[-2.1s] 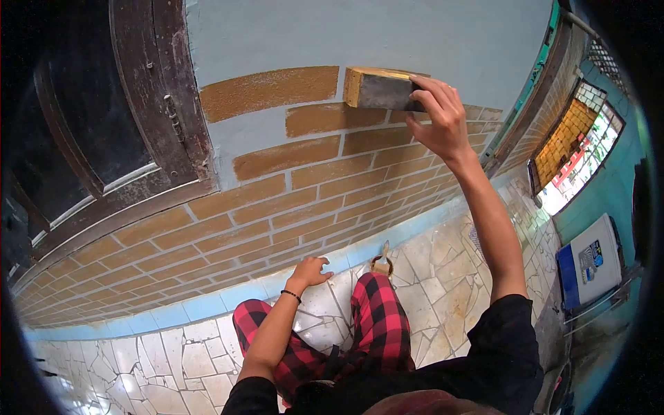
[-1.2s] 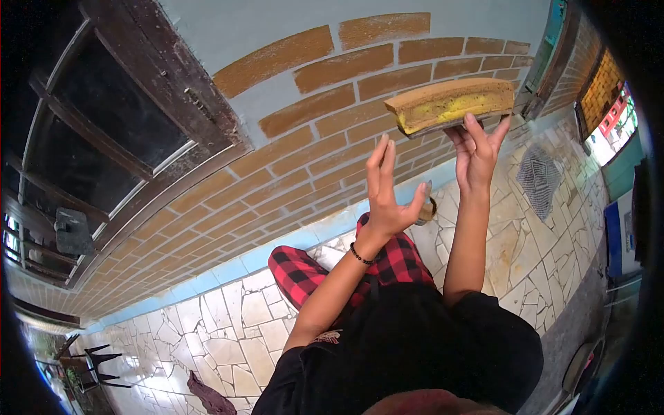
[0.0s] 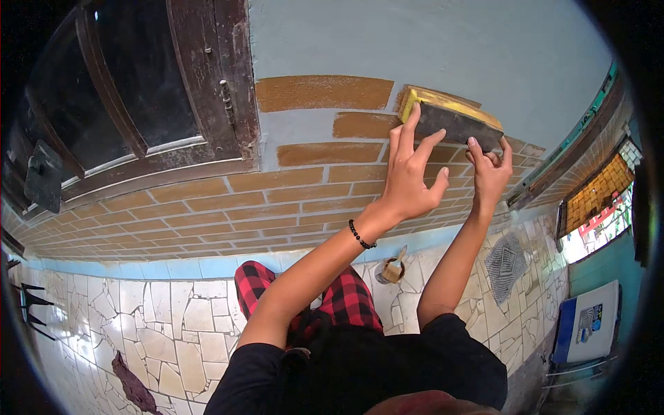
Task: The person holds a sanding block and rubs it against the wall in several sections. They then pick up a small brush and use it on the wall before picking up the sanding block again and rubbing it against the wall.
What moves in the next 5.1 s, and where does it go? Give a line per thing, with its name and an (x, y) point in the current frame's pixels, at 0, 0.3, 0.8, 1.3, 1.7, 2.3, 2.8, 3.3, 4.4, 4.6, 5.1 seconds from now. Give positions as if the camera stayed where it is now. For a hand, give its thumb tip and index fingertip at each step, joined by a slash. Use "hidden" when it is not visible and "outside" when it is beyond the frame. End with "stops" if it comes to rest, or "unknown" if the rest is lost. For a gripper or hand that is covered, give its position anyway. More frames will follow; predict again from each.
left hand: (443, 172)/(444, 134) (441, 169)/(443, 138) (438, 166)/(441, 137) (439, 163)/(443, 134) (439, 165)/(433, 111) (443, 166)/(434, 112) (434, 176)/(436, 121) (421, 167)/(436, 119) (421, 154)/(451, 121) stops
right hand: (472, 139)/(496, 136) (470, 138)/(496, 135) (468, 135)/(492, 131) (467, 136)/(492, 130) (466, 132)/(490, 124) (460, 134)/(495, 125) (465, 130)/(479, 124) (441, 135)/(464, 118) (444, 136)/(462, 116) (440, 139)/(460, 115) (431, 130)/(456, 110)

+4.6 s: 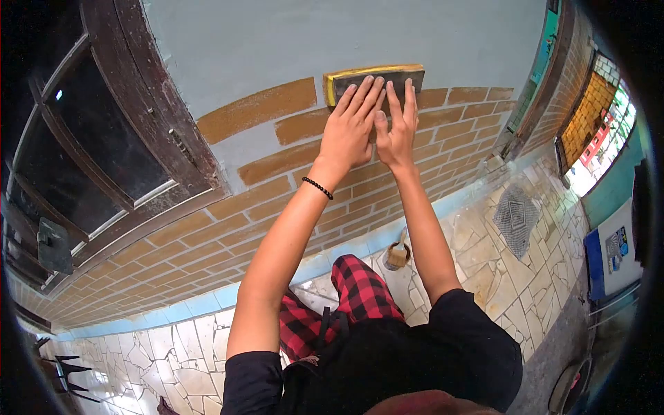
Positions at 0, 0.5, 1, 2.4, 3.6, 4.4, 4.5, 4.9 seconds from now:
left hand: (368, 129)/(381, 89) (368, 129)/(385, 88) (364, 133)/(381, 91) (362, 133)/(381, 93) (371, 141)/(382, 95) (372, 147)/(379, 94) (376, 147)/(378, 96) (374, 136)/(378, 101)
right hand: (375, 112)/(390, 82) (365, 107)/(386, 79) (372, 95)/(403, 70) (368, 116)/(385, 85) (375, 120)/(391, 86) stops

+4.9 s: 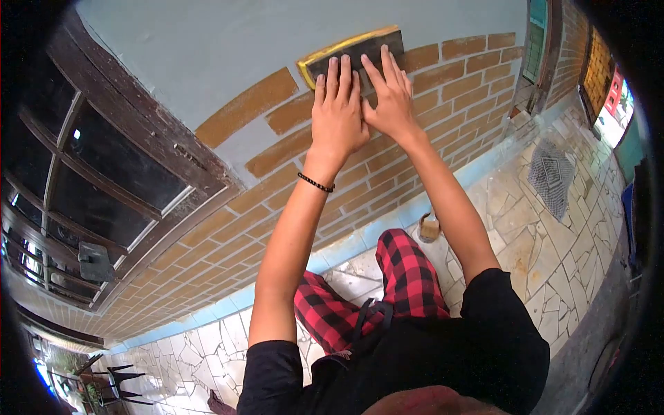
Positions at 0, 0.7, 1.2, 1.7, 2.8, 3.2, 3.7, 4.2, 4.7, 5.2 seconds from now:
yellow sponge block with dark backing: (351, 55) (348, 55) (349, 55) (350, 54) (351, 54) (350, 56) (350, 58) (344, 57) (337, 60) (337, 61)
left hand: (361, 107)/(355, 72) (365, 117)/(356, 71) (369, 111)/(357, 67) (378, 113)/(366, 67) (376, 111)/(369, 76) (375, 115)/(369, 84) (364, 120)/(364, 103) (350, 218)/(348, 215) (380, 218)/(380, 211) (392, 219)/(392, 213)
right hand: (363, 94)/(362, 55) (366, 94)/(362, 56) (371, 91)/(362, 56) (375, 81)/(375, 47) (376, 79)/(379, 45) (379, 82)/(380, 48) (362, 73)/(357, 53) (359, 65)/(354, 46) (354, 64)/(339, 43) (368, 68)/(337, 44)

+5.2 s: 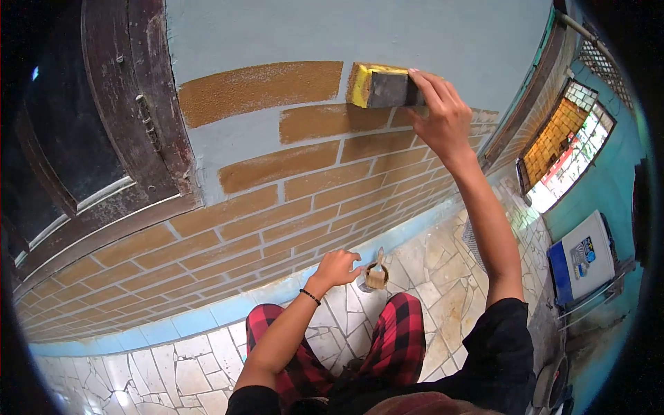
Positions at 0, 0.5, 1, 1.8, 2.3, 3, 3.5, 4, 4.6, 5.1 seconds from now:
yellow sponge block with dark backing: (392, 86) (419, 101) (468, 188) (416, 218) (441, 211) (417, 230) (409, 230) (401, 226) (397, 224) (394, 227)
left hand: (360, 270)/(358, 262) (348, 271)/(343, 263) (354, 273)/(354, 268) (351, 272)/(342, 274) (346, 250)/(344, 251) (345, 258)/(327, 271) (354, 259)/(333, 270) (360, 263)/(360, 262) (347, 251)/(342, 271) (345, 245)/(343, 267)
right hand: (415, 108)/(410, 71) (433, 117)/(440, 87) (460, 203)/(477, 189) (427, 230)/(418, 218) (451, 227)/(442, 212) (426, 246)/(419, 228) (420, 245)/(412, 226) (411, 242)/(404, 222) (408, 240)/(400, 221) (405, 243)/(396, 224)

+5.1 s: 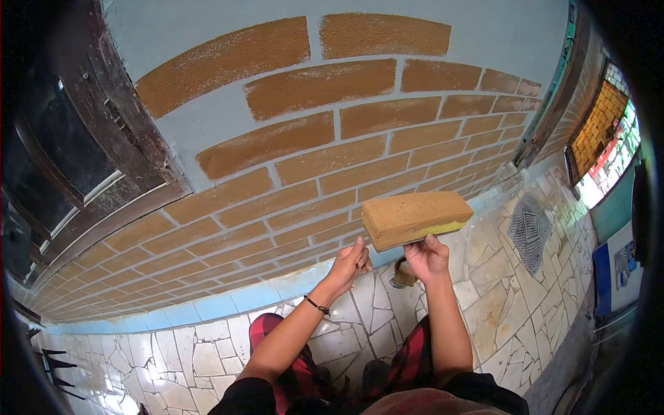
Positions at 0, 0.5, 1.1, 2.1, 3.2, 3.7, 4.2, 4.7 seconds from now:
yellow sponge block with dark backing: (416, 218) (409, 220) (411, 224) (482, 233) (485, 209) (482, 207) (482, 204) (484, 194)
left hand: (360, 236)/(356, 262) (371, 256)/(374, 258) (378, 261)/(377, 259) (405, 255)/(396, 263) (419, 282)/(409, 291) (435, 255)/(427, 270) (483, 238)/(464, 243) (464, 248)/(449, 244)
right hand: (428, 238)/(420, 214) (426, 240)/(413, 217) (428, 245)/(417, 223) (501, 253)/(490, 234) (499, 221)/(483, 205) (494, 218)/(476, 205) (495, 217)/(478, 200) (493, 208)/(483, 193)

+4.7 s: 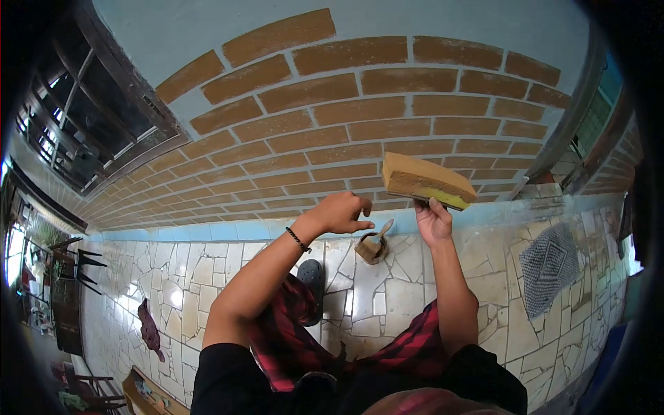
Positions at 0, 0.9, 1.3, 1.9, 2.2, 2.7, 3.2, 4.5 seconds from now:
yellow sponge block with dark backing: (427, 181) (437, 184) (439, 186) (444, 185) (442, 186) (440, 185) (440, 189) hidden
left hand: (373, 225)/(362, 217) (370, 224)/(359, 211) (365, 234)/(353, 220) (370, 244)/(362, 228) (365, 243)/(360, 227) (370, 242)/(368, 227) (378, 238)/(378, 225) (382, 239)/(370, 233)
right hand: (433, 199)/(431, 180) (440, 203)/(437, 189) (444, 205)/(438, 191) (447, 202)/(442, 189) (445, 204)/(440, 191) stops

